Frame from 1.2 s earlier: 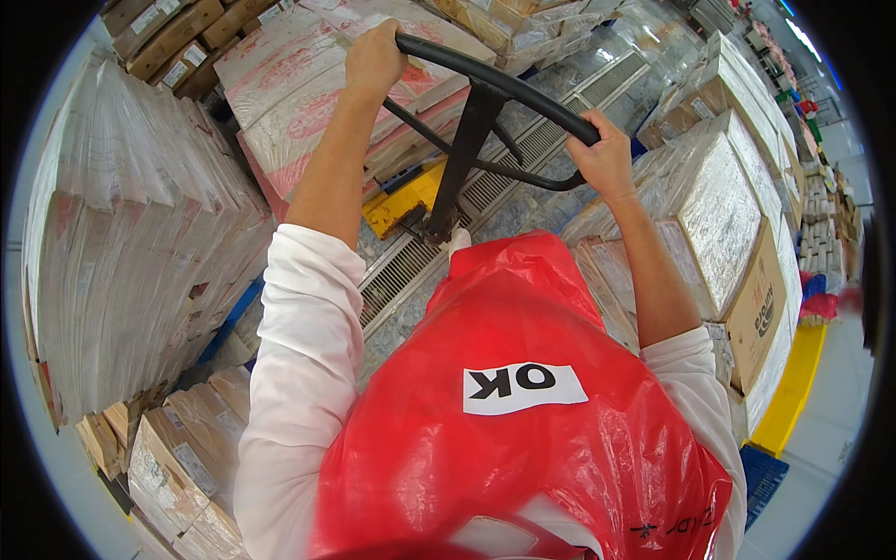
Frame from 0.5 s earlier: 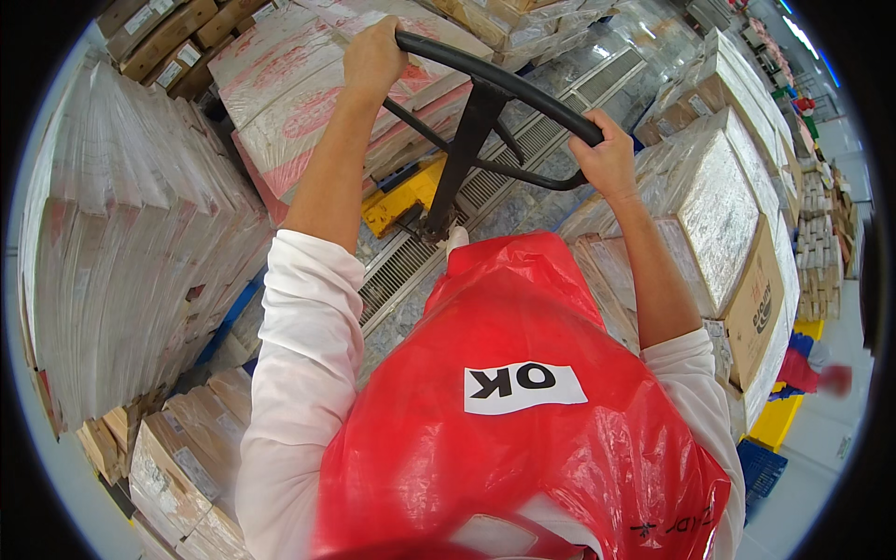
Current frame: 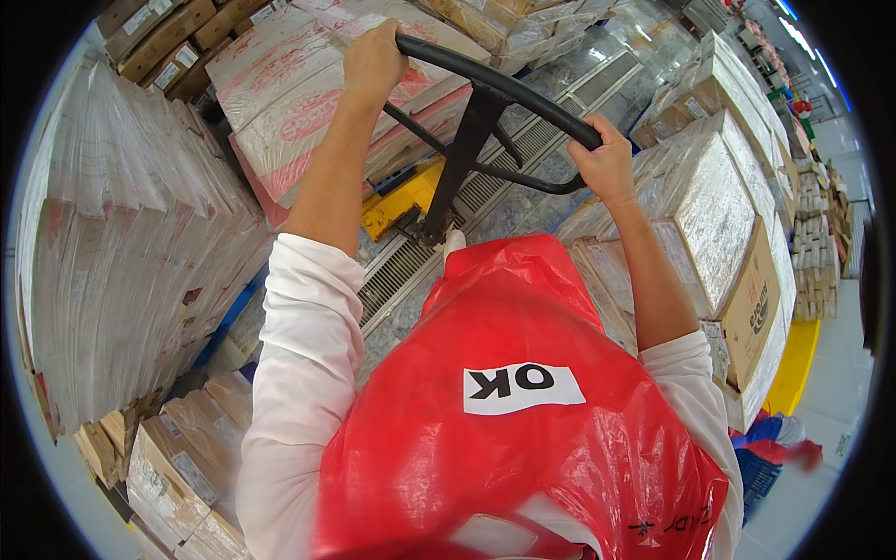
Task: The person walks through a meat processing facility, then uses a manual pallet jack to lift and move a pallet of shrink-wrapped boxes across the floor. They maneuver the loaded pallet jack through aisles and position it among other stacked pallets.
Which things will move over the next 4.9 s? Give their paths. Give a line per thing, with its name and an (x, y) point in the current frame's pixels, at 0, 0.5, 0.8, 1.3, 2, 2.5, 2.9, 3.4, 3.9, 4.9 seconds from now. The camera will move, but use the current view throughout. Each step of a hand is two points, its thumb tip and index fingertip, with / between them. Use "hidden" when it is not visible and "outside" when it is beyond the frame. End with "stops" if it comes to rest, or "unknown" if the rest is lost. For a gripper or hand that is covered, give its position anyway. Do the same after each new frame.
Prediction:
yellow manual pallet jack with black handle: (444, 197) (440, 195) (443, 192) (445, 196) (444, 197) (438, 197) (439, 195) (439, 195) (440, 198) (483, 313)
left hand: (398, 48)/(397, 37) (392, 47)/(395, 39) (392, 48)/(393, 38) (388, 50)/(394, 40) (392, 51)/(393, 42) (394, 50)/(391, 41) (394, 49)/(394, 40) (394, 49)/(393, 39) (392, 51)/(391, 43) (409, 323)/(388, 316)
right hand: (575, 141)/(579, 130) (571, 138)/(576, 127) (569, 139)/(574, 126) (566, 142)/(571, 129) (565, 142)/(569, 131) (569, 138)/(573, 128) (569, 138)/(572, 128) (569, 139)/(573, 130) (566, 141)/(569, 129) (571, 238)/(576, 229)

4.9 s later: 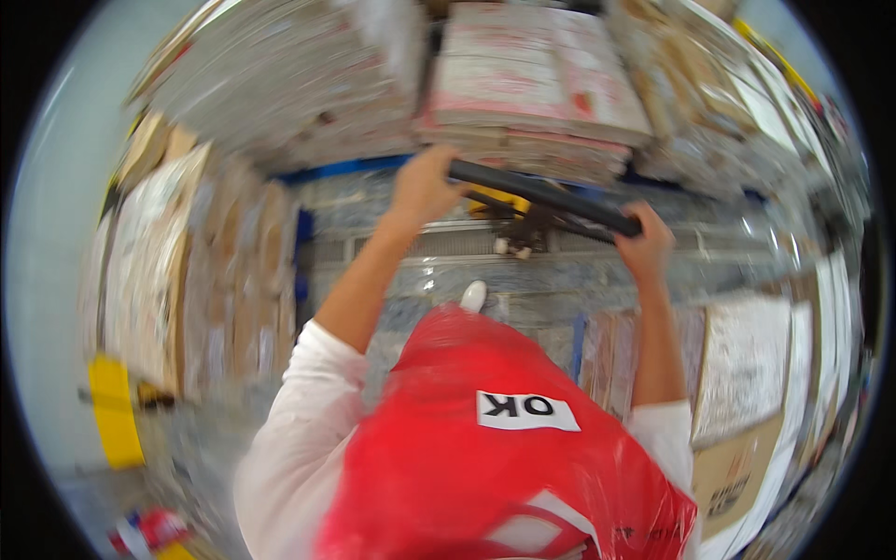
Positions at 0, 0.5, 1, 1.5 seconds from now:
yellow manual pallet jack with black handle: (521, 217) (491, 285) (472, 321) (480, 376)
left hand: (469, 180)/(461, 162) (471, 360)/(465, 349) (437, 391)/(441, 384) (438, 456)/(437, 446)
right hand: (622, 225)/(629, 216) (570, 380)/(578, 373) (518, 423)/(529, 414) (512, 472)/(521, 467)

